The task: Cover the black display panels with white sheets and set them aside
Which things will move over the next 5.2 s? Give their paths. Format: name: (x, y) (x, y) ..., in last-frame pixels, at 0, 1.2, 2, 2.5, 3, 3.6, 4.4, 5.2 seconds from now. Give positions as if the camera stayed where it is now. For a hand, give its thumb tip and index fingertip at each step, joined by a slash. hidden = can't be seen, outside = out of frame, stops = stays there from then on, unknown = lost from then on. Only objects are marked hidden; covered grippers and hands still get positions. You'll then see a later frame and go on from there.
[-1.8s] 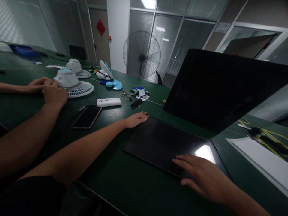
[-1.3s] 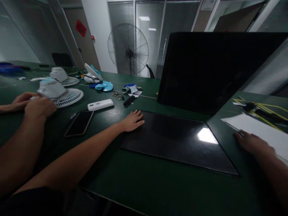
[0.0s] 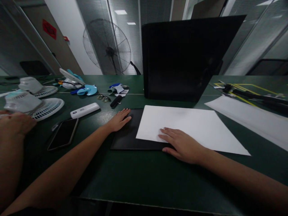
opaque white sheet: (187, 128) (160, 128) (160, 128) (160, 128) (160, 128) (160, 128) hidden hidden
translucent white sheet: (254, 120) (254, 120) (237, 129) (191, 132) (172, 126) (167, 125) (167, 128) (161, 127)
left hand: (131, 118)/(131, 110) (131, 118)/(129, 111) (130, 118)/(129, 111) (130, 118)/(129, 111) (131, 119)/(129, 111) (122, 110)/(126, 105) (136, 138)/(142, 128) (130, 128)/(135, 117)
right hand: (164, 150)/(159, 135) (212, 112)/(216, 109) (207, 121)/(208, 123) (165, 144)/(160, 138) (167, 135)/(167, 126) (166, 140)/(164, 127) (165, 141)/(160, 125) (219, 115)/(226, 113)

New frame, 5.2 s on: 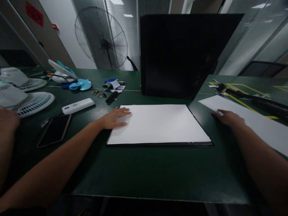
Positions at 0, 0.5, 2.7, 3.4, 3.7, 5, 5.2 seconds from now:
translucent white sheet: (250, 120) (241, 131) (159, 124) hidden hidden hidden hidden
translucent white sheet: hidden (253, 117) (242, 123) (173, 125) (162, 123) (158, 125) (158, 125)
left hand: (127, 124)/(132, 114) (127, 125)/(131, 114) (126, 121)/(128, 111) (127, 118)/(129, 110) (127, 122)/(127, 107) (122, 110)/(122, 102) (124, 108)/(122, 102)
right hand: (213, 112)/(219, 110) (201, 119)/(202, 119) (213, 116)/(212, 117) (160, 142)/(156, 135) (158, 147)/(151, 130) (159, 150)/(153, 131) (159, 150)/(153, 131)

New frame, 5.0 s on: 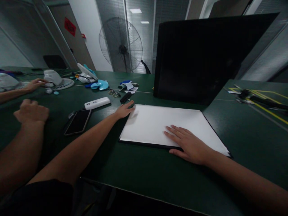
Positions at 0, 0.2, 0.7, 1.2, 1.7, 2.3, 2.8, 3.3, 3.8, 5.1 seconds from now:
black display panel: (171, 128) (171, 128) (171, 128) (171, 128) (173, 127) (182, 126) (179, 121) hidden hidden hidden
translucent white sheet: (170, 126) (170, 126) (170, 126) (170, 126) (172, 124) (181, 120) (177, 118) hidden hidden hidden
left hand: (134, 109)/(135, 103) (136, 108)/(135, 102) (136, 107)/(137, 105) (136, 108)/(137, 106) (135, 109)/(138, 107) (128, 118)/(140, 109) (133, 119)/(141, 112) (136, 119)/(139, 107) (136, 119)/(139, 109) (136, 117)/(138, 113)
right hand: (169, 152)/(164, 132) (169, 152)/(164, 132) (169, 152)/(163, 133) (169, 150)/(161, 134) (178, 148)/(170, 145) (192, 138)/(186, 135) (191, 132)/(186, 129) unknown

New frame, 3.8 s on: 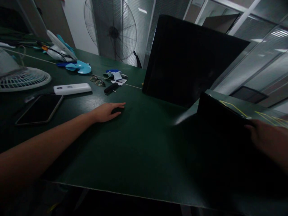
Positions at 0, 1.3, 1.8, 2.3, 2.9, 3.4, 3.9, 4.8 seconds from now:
translucent white sheet: hidden (250, 143) (250, 143) (242, 144) (156, 126) (146, 126) stops
translucent white sheet: hidden hidden hidden hidden (242, 146) (242, 146) (242, 148) (152, 123)
left hand: (121, 113)/(126, 103) (122, 111)/(123, 107) (121, 112)/(123, 106) (121, 112)/(124, 107) (120, 106)/(119, 99) (118, 114)/(120, 109) (117, 114)/(118, 109) (117, 106)/(119, 102)

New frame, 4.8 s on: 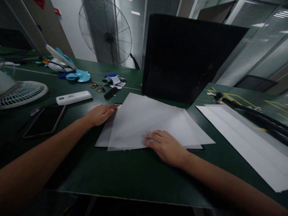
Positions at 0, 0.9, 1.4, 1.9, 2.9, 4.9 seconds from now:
translucent white sheet: (153, 124) (148, 130) (151, 128) (151, 128) (151, 128) hidden
opaque white sheet: (245, 141) (245, 141) (245, 141) (230, 129) (166, 131) (142, 127)
translucent white sheet: (259, 137) (259, 137) (259, 137) (259, 137) (259, 137) (211, 124)
left hand: (116, 110)/(119, 106) (117, 118)/(121, 107) (117, 114)/(119, 109) (118, 115)/(119, 108) (116, 111)/(118, 108) (119, 119)/(118, 109)
right hand: (151, 147)/(142, 143) (147, 164)/(138, 144) (190, 114)/(195, 105) (204, 121)/(204, 122) (152, 146)/(141, 142) (178, 121)/(185, 117)

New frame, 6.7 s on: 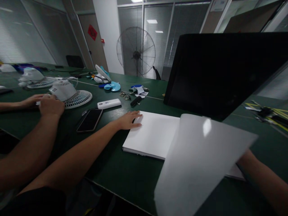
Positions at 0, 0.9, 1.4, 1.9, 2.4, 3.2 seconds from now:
translucent white sheet: hidden (195, 156) (191, 154) (194, 152) (180, 140) (191, 143)
left hand: (141, 125)/(141, 116) (138, 113)/(141, 116) (140, 120)/(141, 116) (138, 112)/(141, 116) (141, 113)/(142, 114) (154, 147)/(147, 140)

